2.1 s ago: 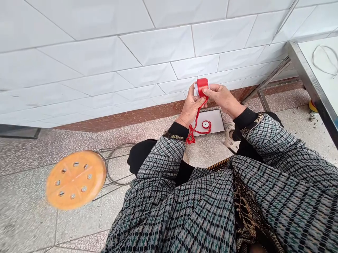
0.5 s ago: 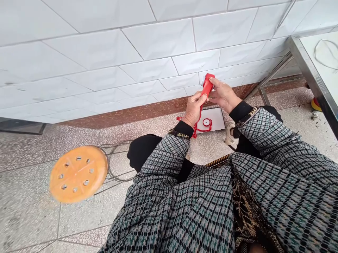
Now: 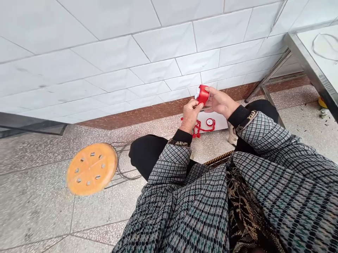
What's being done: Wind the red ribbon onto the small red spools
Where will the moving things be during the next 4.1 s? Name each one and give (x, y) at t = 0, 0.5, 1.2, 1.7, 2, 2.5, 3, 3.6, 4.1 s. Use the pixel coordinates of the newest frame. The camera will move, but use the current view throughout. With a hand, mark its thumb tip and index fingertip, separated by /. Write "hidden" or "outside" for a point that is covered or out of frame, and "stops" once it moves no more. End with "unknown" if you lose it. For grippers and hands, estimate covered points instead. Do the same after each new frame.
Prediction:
spool of red ribbon: (203, 94) (203, 103) (204, 92) (206, 94) (206, 97) (204, 100) (198, 95) (206, 98) (204, 99)
right hand: (202, 87)/(204, 91) (202, 96)/(204, 99) (200, 89)/(204, 97) (203, 86)/(208, 94) (207, 90)/(208, 95) (204, 93)/(205, 97) (196, 93)/(199, 98) (205, 92)/(208, 96) (205, 93)/(207, 97)

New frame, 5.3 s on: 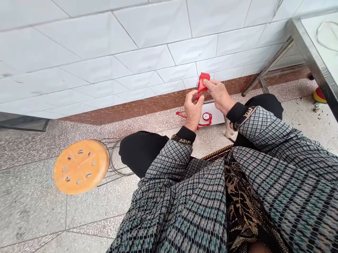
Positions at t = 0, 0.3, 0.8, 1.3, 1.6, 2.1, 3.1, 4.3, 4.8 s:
spool of red ribbon: (204, 81) (204, 80) (251, 59) (245, 57) (230, 56) (227, 56) (249, 52) (193, 57) (262, 24)
right hand: (199, 75)/(203, 86) (202, 74)/(205, 85) (252, 54)/(252, 63) (245, 48)/(242, 65) (230, 46)/(229, 66) (227, 44)/(224, 63) (246, 41)/(249, 61) (190, 57)/(196, 65) (261, 25)/(258, 30)

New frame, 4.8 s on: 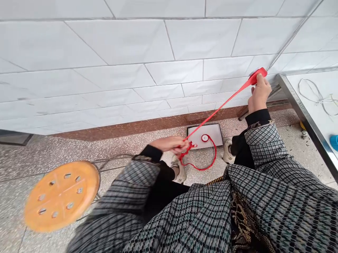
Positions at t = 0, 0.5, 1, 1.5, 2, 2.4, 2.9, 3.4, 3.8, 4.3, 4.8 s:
spool of red ribbon: (258, 76) (233, 85) (208, 97) (202, 101) (200, 108) (202, 124) (205, 132) (204, 126) (208, 139) (215, 145) (223, 139)
left hand: (186, 146)/(177, 151) (181, 114)/(180, 112) (206, 101)/(200, 95) (203, 102)/(200, 96) (201, 109)/(198, 104) (204, 123)/(200, 127) (207, 130)/(206, 134) (205, 122)/(203, 130) (209, 138)/(210, 128) (180, 129)/(179, 135) unknown
right hand: (257, 76)/(256, 80) (230, 82)/(232, 93) (208, 91)/(208, 98) (205, 97)/(205, 100) (204, 102)/(203, 107) (204, 118)/(204, 118) (209, 130)/(206, 127) (203, 134)/(202, 123) (207, 143)/(202, 137) (218, 149)/(209, 143) (229, 142)/(210, 129)

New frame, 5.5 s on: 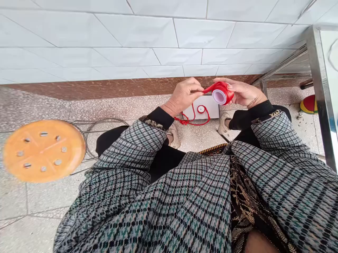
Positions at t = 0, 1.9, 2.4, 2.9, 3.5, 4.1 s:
spool of red ribbon: (222, 93) hidden (215, 113) (213, 113) (213, 112) (212, 90)
left hand: (204, 94)/(202, 93) (201, 104)/(207, 97) (209, 112)/(204, 116) (206, 110)/(196, 112) (206, 104)/(195, 107) (209, 93)/(207, 85)

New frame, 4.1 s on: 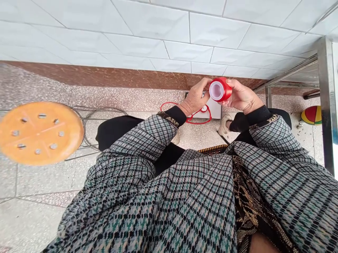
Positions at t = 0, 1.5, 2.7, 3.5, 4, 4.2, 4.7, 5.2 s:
spool of red ribbon: (220, 90) (223, 79) (231, 93) (291, 39) (226, 71) (221, 77) (216, 85) (205, 86)
left hand: (215, 93)/(214, 84) (218, 81)/(213, 83) (192, 73)/(191, 79) (206, 120)/(215, 118) (207, 62)/(224, 80) (207, 67)/(222, 82) (209, 74)/(220, 82) (210, 80)/(210, 79)
right hand: (224, 79)/(218, 85) (227, 70)/(223, 77) (226, 98)/(222, 90) (291, 44)/(309, 29) (220, 89)/(222, 62) (213, 92)/(216, 69) (205, 100)/(204, 82) (208, 95)/(203, 84)

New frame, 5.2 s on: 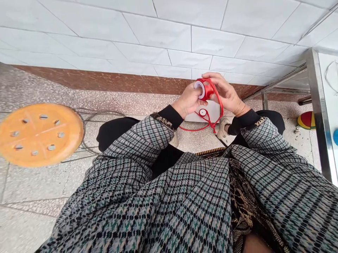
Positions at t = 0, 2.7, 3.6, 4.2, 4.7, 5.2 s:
spool of red ribbon: (203, 89) (182, 63) (200, 84) (202, 83) (203, 94) (206, 96)
left hand: (209, 84)/(208, 84) (191, 61)/(189, 53) (199, 84)/(205, 77) (201, 85)/(206, 77) (205, 94)/(209, 89) (205, 96)/(210, 92)
right hand: (206, 97)/(202, 87) (213, 61)/(209, 66) (197, 69)/(200, 81) (203, 66)/(201, 82) (197, 81)/(199, 92) (199, 88)/(203, 93)

